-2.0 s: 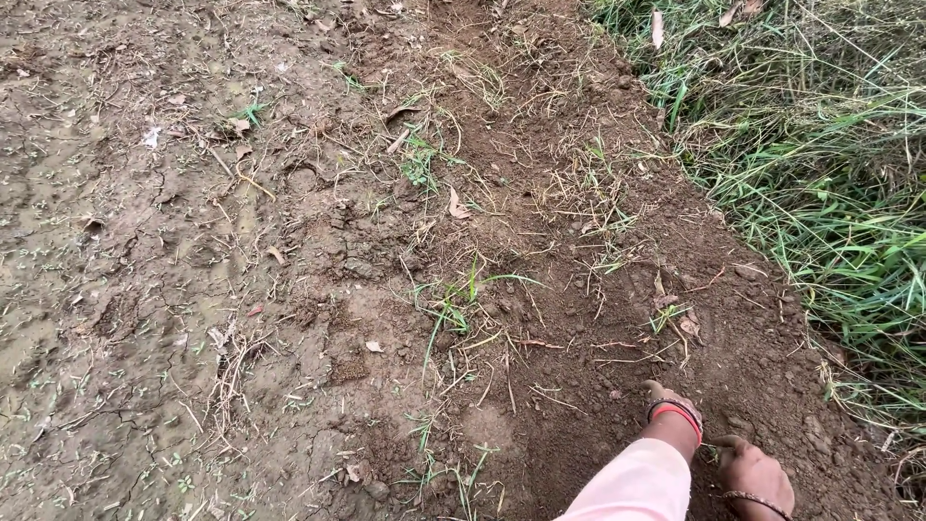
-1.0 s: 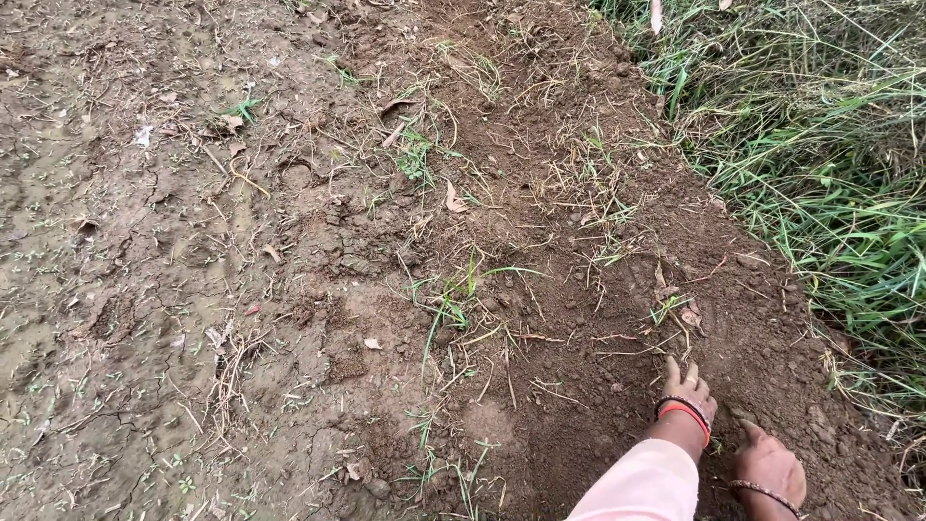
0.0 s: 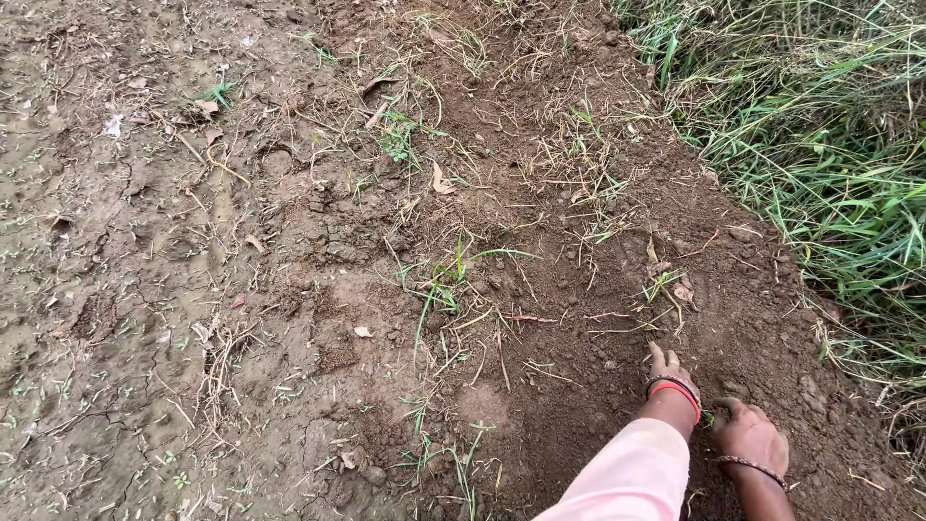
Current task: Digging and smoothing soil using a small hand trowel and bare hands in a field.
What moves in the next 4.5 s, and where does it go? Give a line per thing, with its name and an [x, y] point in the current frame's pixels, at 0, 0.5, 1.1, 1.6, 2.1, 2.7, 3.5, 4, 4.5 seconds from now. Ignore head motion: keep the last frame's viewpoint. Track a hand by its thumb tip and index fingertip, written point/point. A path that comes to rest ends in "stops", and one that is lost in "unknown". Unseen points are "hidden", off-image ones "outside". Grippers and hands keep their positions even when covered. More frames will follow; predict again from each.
right hand: [719, 418]/[723, 402] [718, 414]/[718, 401] [714, 419]/[716, 403] [714, 419]/[719, 405] [745, 434]/[718, 403] [712, 419]/[710, 398] [729, 428]/[714, 398] [729, 425]/[722, 402] [736, 430]/[717, 401]

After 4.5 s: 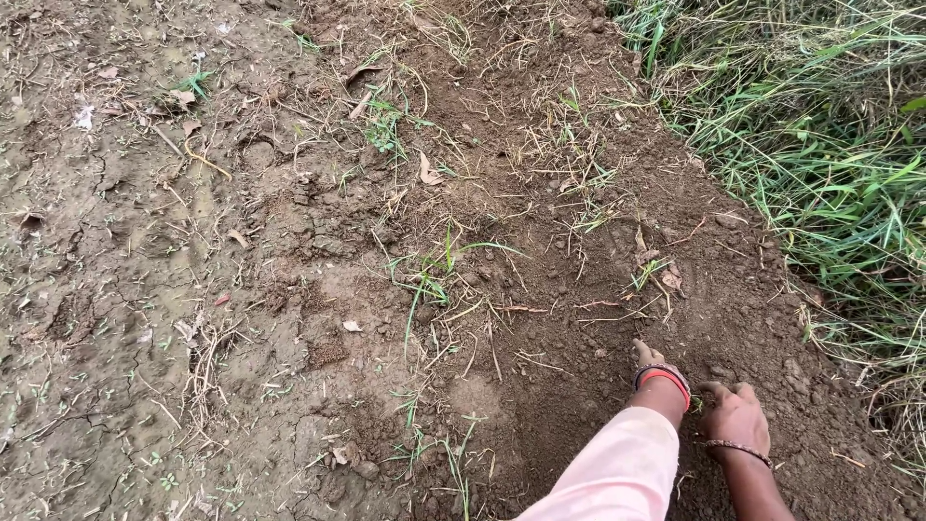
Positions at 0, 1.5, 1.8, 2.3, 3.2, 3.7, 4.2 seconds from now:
left hand: [680, 401]/[672, 374] [777, 347]/[762, 348] [713, 340]/[675, 334] [831, 378]/[796, 331] [603, 373]/[594, 362] [588, 379]/[582, 369] [582, 380]/[579, 377]
right hand: [718, 416]/[700, 388] [814, 355]/[762, 343] [909, 325]/[832, 278] [852, 360]/[787, 335] [615, 519]/[592, 489] [582, 392]/[594, 361] [591, 442]/[595, 424]

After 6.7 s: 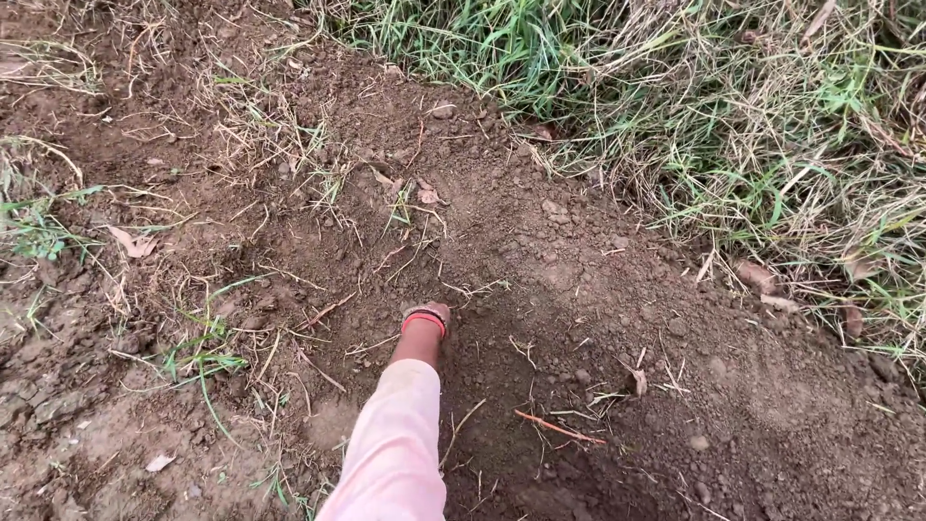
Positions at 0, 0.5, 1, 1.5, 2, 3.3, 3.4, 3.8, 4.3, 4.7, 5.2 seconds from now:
small wooden-handled hand trowel: hidden hidden hidden [494, 358] [399, 297] [372, 326] [367, 333] [355, 296] [333, 293] [381, 301] [404, 292]
left hand: [439, 324]/[439, 320] [437, 324]/[436, 319] [401, 320]/[396, 310] [346, 353]/[312, 331] [343, 344]/[310, 330] [349, 353]/[316, 333] stops

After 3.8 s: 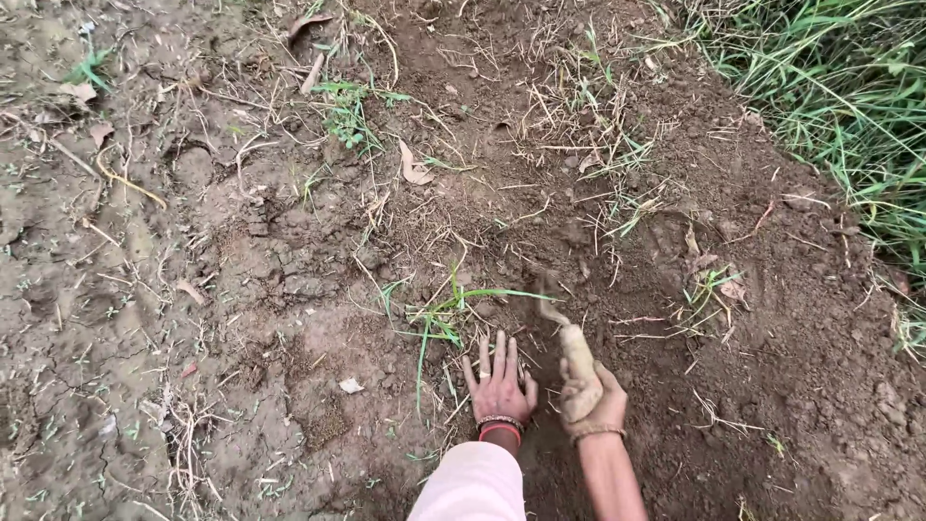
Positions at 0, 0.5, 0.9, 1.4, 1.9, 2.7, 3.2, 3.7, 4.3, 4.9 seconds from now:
small wooden-handled hand trowel: [572, 342] [550, 319] [607, 380] [631, 383] [609, 391] [626, 411] [619, 396] [622, 383] [595, 351] [579, 280]
right hand: [591, 368]/[579, 352] [567, 344]/[567, 324] [633, 409]/[630, 381] [667, 421]/[654, 389] [636, 420]/[608, 400] [645, 449]/[650, 411] [636, 429]/[638, 399] [636, 420]/[626, 393] [610, 382]/[602, 358] [589, 306]/[599, 278]

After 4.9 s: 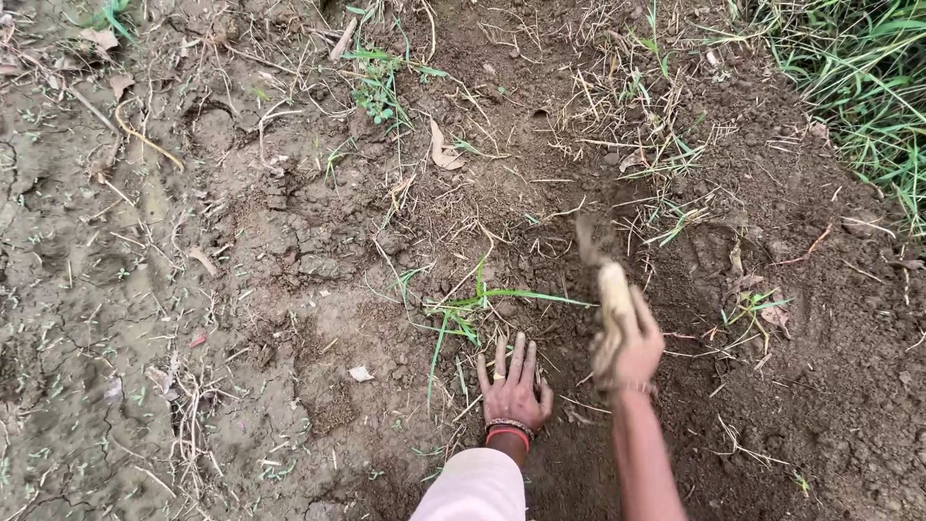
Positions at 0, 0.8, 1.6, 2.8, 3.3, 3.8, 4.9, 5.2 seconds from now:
small wooden-handled hand trowel: [611, 282] [614, 365] [548, 279] [540, 281] [561, 340] [558, 298] [538, 245] [621, 342]
right hand: [618, 312]/[631, 283] [625, 395]/[633, 366] [559, 318]/[573, 294] [552, 303]/[560, 283] [580, 364]/[585, 341] [581, 318]/[577, 297] [551, 265]/[559, 249] [636, 383]/[646, 343]

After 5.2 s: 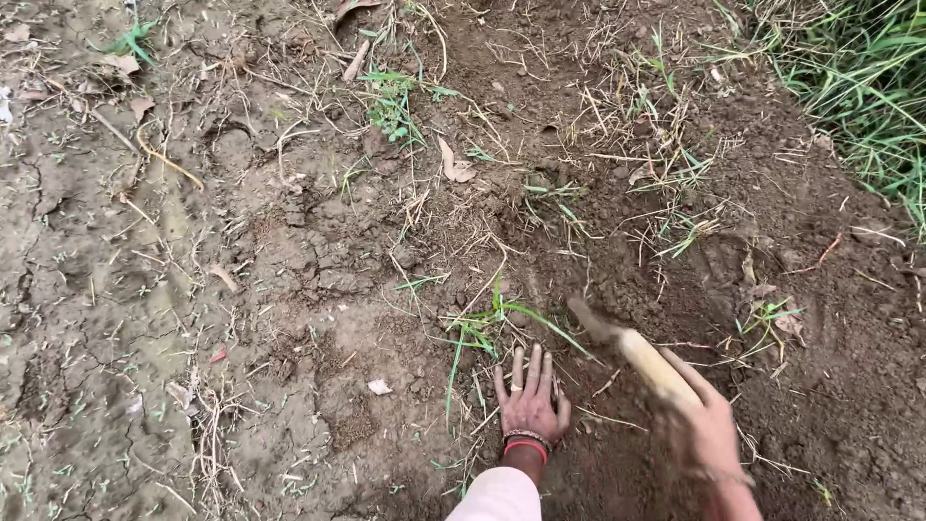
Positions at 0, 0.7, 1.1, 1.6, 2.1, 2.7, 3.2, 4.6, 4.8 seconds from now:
small wooden-handled hand trowel: [637, 349] [660, 374] [587, 366] [702, 390] [629, 393] [582, 394] [614, 339] [716, 422] [684, 455]
right hand: [654, 390]/[663, 349] [708, 417]/[686, 379] [603, 401]/[609, 372] [728, 420]/[725, 385] [652, 438]/[664, 409] [603, 420]/[595, 409] [653, 369]/[663, 343] [734, 436]/[725, 408] [687, 465]/[681, 452]

